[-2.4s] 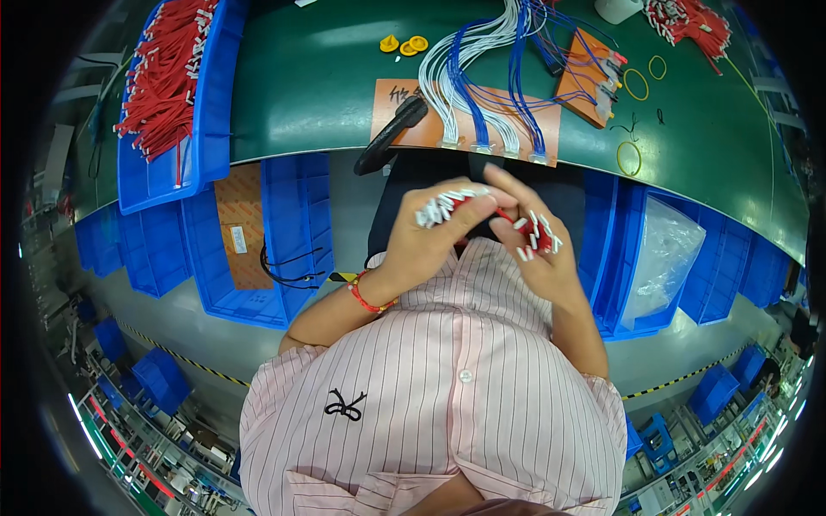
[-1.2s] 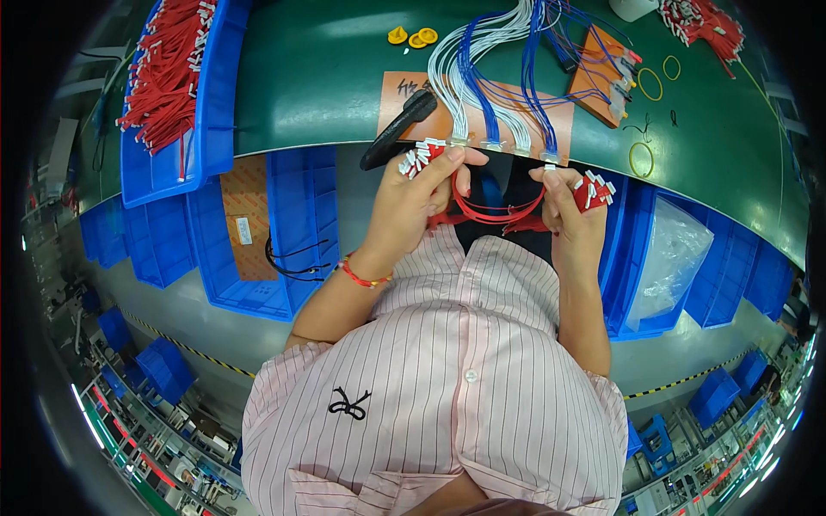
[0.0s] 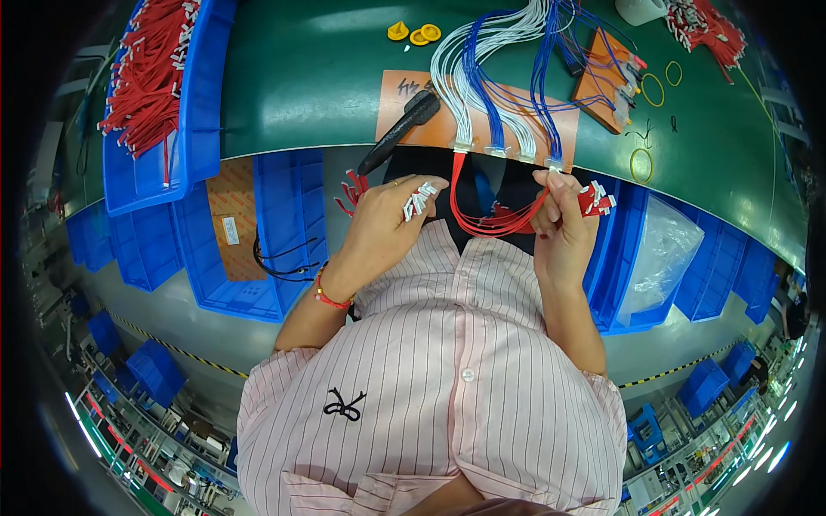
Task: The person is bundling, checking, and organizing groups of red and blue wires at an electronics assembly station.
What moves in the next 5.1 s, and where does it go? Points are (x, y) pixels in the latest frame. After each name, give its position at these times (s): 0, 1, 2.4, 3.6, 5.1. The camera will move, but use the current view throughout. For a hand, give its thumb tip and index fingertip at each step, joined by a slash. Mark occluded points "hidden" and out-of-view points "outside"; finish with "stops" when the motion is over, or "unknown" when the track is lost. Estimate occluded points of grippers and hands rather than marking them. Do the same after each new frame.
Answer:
thick bundle of red wires with white connectors: (410, 201) (436, 167) (425, 206) (421, 182) (406, 205)
thin bundle of red wires with white connectors: (589, 203) (581, 207) (499, 232) (607, 230) (591, 197)
left hand: (432, 195)/(443, 182) (463, 149)/(490, 170) (467, 190)/(474, 177) (458, 167)/(479, 179) (411, 203)/(430, 180)
right hand: (559, 178)/(540, 177) (560, 180)/(526, 178) (490, 222)/(494, 195) (588, 218)/(573, 207) (557, 177)/(540, 180)

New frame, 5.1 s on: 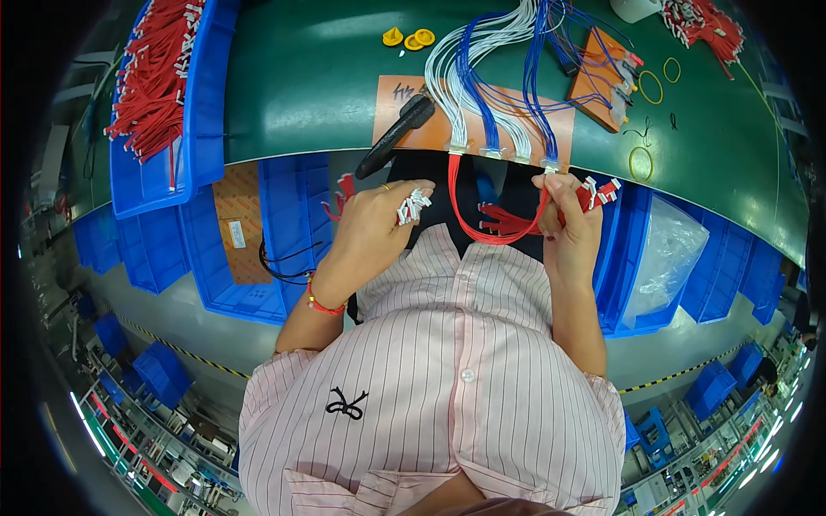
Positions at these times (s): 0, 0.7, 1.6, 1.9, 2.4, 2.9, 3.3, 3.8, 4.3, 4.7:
thick bundle of red wires with white connectors: (407, 208) (415, 179) (467, 226) (396, 193) (421, 173) (415, 171) (412, 169) (408, 174) (426, 170) (439, 196)
thin bundle of red wires with white connectors: (590, 197) (588, 193) (537, 223) (559, 242) (590, 228) (581, 202) (589, 198) (586, 194) (580, 203) (567, 215)
left hand: (411, 205)/(430, 183) (452, 161)/(474, 170) (513, 226)/(527, 202) (432, 172)/(465, 180) (461, 160)/(473, 180) (454, 156)/(470, 179) (452, 156)/(473, 175) (442, 156)/(471, 169) (460, 150)/(485, 176) (483, 193)/(499, 203)
right hand: (556, 177)/(539, 181) (559, 174)/(536, 175) (503, 219)/(500, 179) (535, 238)/(518, 220) (569, 231)/(560, 224) (546, 187)/(537, 191) (549, 179)/(546, 186) (557, 171)/(546, 181) (554, 183)/(532, 181) (524, 210)/(513, 200)

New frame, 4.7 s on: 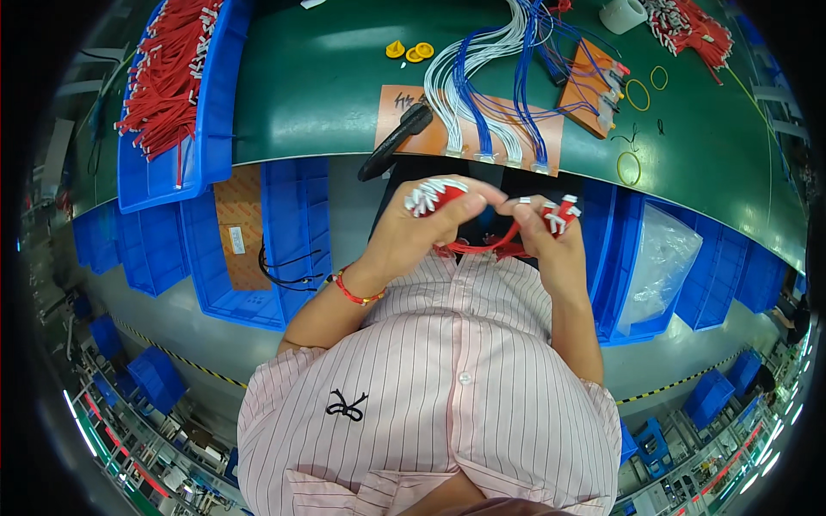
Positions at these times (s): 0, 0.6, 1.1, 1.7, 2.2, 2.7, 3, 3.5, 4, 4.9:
thick bundle of red wires with white connectors: (435, 199) (461, 226) (376, 201) (417, 184) (415, 180) (406, 191) (399, 207) (420, 175) (426, 196) (416, 188)
thin bundle of red wires with white connectors: (558, 218) (517, 239) (561, 230) (593, 229) (576, 217) (576, 207) (576, 207) (579, 216) (585, 231) (604, 228)
left hand: (476, 195)/(492, 206) (506, 225)/(517, 203) (393, 172)/(430, 169) (452, 167)/(466, 181) (449, 163)/(465, 178) (442, 176)/(452, 173) (430, 194)/(433, 183) (447, 155)/(477, 173) (463, 185)/(481, 201) (448, 173)/(465, 189)
right hand: (516, 214)/(505, 205) (498, 235)/(487, 197) (530, 213)/(513, 191) (575, 227)/(567, 213) (542, 198)/(525, 196) (546, 179)/(528, 185) (548, 179)/(528, 181) (557, 189)/(535, 183) (561, 201)/(545, 197) (582, 221)/(566, 217)

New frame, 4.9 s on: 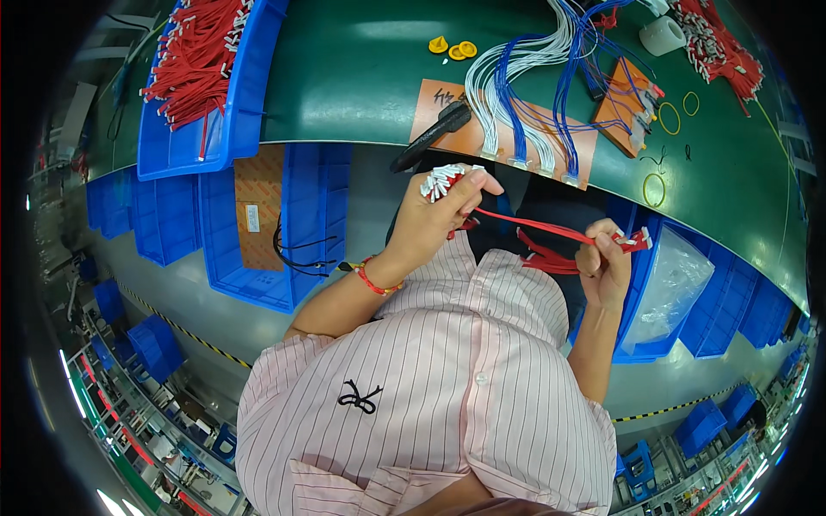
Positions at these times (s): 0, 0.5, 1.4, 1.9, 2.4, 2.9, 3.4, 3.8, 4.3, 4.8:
thick bundle of red wires with white connectors: (447, 184) (449, 176) (445, 174) (449, 172) (446, 183) (458, 200) (489, 231) (409, 181) (446, 176) (448, 174)
thin bundle of red wires with white connectors: (625, 245) (598, 235) (601, 223) (604, 222) (605, 237) (600, 222) (548, 244) (594, 256) (609, 247) (575, 238)
left hand: (480, 174)/(495, 192) (486, 164)/(499, 187) (482, 167)/(499, 182) (485, 165)/(504, 179) (477, 164)/(505, 181) (498, 193)/(516, 214) (537, 237)/(551, 218) (429, 152)/(458, 177) (485, 166)/(495, 181) (485, 162)/(497, 181)
right hand: (604, 236)/(588, 230) (568, 215)/(558, 214) (574, 193)/(561, 197) (578, 192)/(563, 193) (589, 205)/(561, 196) (572, 193)/(548, 195) (525, 232)/(523, 202) (579, 243)/(560, 225) (620, 246)/(601, 231) (550, 229)/(526, 217)

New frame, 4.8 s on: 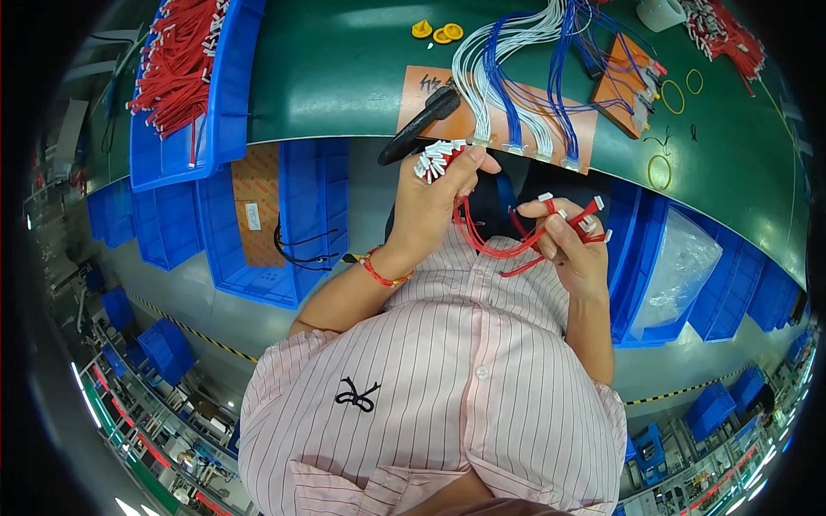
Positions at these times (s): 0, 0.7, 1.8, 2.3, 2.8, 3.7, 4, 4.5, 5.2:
thick bundle of red wires with white connectors: (440, 164) (436, 164) (440, 162) (447, 189) (400, 174) (439, 162) stops
thin bundle of red wires with white connectors: (578, 226) (590, 198) (611, 243) (596, 220) (585, 239) (594, 208) (600, 204) stops
left hand: (479, 149)/(493, 168) (475, 155)/(495, 166) (477, 148)/(500, 159) (494, 186)/(512, 183) (444, 148)/(482, 161) (478, 150)/(495, 173) (478, 147)/(497, 165) stops
right hand: (551, 216)/(525, 205) (570, 178)/(540, 171) (607, 217)/(590, 216) (563, 200)/(550, 201) (570, 231)/(549, 214) (564, 184)/(548, 188) (575, 178)/(557, 182) (578, 178)/(557, 179) (582, 173)/(553, 172)

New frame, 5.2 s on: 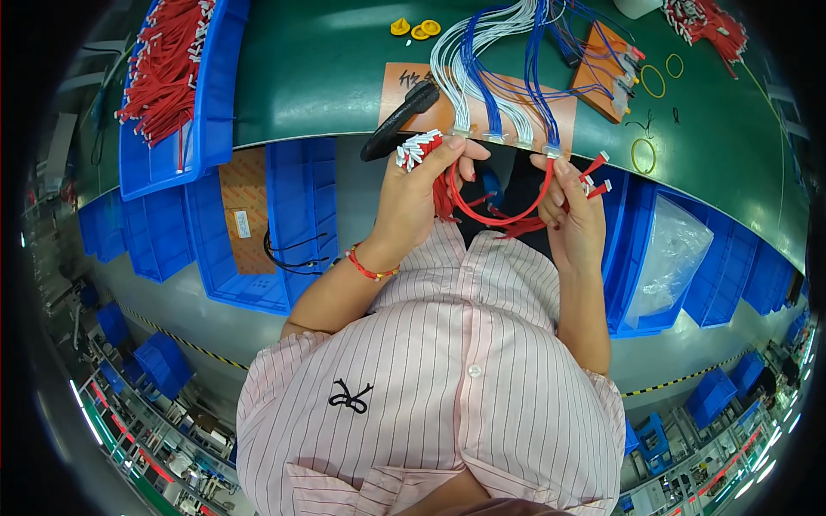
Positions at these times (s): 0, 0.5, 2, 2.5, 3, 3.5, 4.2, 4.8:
thick bundle of red wires with white connectors: (422, 155) (432, 154) (426, 160) (416, 157) (416, 155) (416, 155) (427, 153) (492, 220)
thin bundle of red wires with white connectors: (583, 188) (583, 193) (593, 213) (583, 203) (585, 205) (588, 203) (584, 202) (533, 218)
left hand: (455, 138)/(479, 152) (465, 145)/(488, 178) (458, 145)/(477, 156) (447, 141)/(471, 148) (447, 141)/(472, 148) (449, 143)/(472, 150) (461, 139)/(485, 153) (535, 236)/(547, 213)
right hand: (565, 161)/(537, 162) (556, 171)/(529, 175) (564, 181)/(548, 183) (554, 170)/(538, 175) (556, 169)/(540, 174) (556, 169)/(541, 173) (556, 169)/(533, 165) (510, 209)/(513, 162)

